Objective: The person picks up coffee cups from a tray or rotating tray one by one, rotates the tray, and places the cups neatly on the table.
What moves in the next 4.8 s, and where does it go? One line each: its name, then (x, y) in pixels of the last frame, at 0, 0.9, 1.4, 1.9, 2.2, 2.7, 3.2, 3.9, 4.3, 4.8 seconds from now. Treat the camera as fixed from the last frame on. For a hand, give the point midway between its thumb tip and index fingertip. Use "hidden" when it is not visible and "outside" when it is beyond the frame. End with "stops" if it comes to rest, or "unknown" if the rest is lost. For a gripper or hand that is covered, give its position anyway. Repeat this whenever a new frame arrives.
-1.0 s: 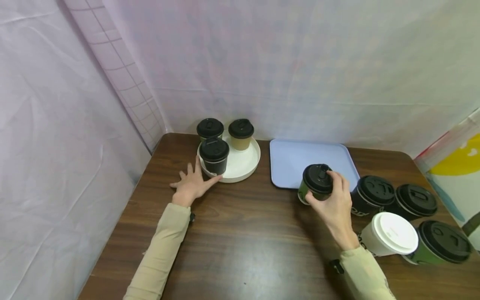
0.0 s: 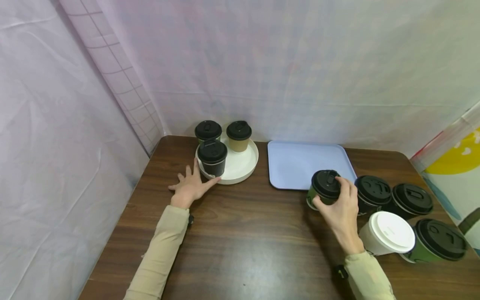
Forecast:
black paper cup with black lid: (213, 158) (213, 158) (213, 158) (212, 158) (211, 158) (212, 158) (226, 152) (252, 158) (275, 179) (301, 204)
right hand: (324, 187) (314, 180) (247, 162) (213, 154) (209, 154) (210, 153) (224, 150) (250, 156) (274, 176) (300, 202)

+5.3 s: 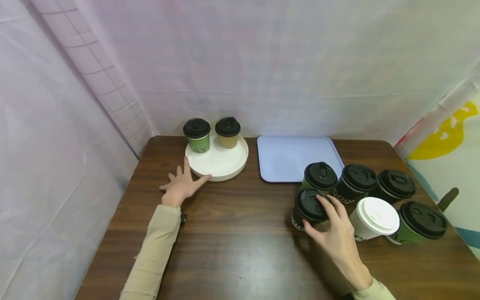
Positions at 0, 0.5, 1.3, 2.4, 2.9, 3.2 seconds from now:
black paper cup with black lid: (309, 210) (324, 214) stops
right hand: (309, 208) (324, 213) (333, 214) (257, 183) (224, 159) (213, 150)

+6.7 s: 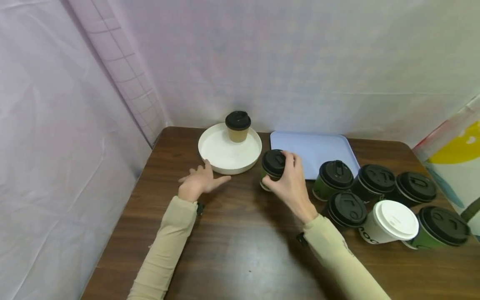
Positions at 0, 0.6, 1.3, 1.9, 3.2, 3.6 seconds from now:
green paper cup with black lid: hidden (285, 175) (292, 176) (292, 177) (296, 177) (296, 177)

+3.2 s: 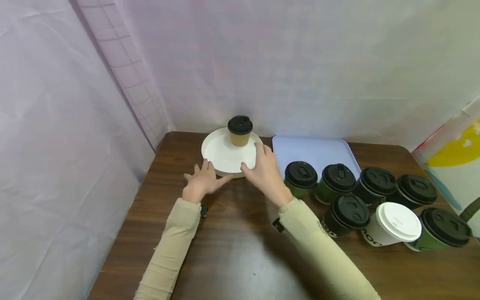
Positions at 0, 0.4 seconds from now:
right hand: (247, 153) (237, 136)

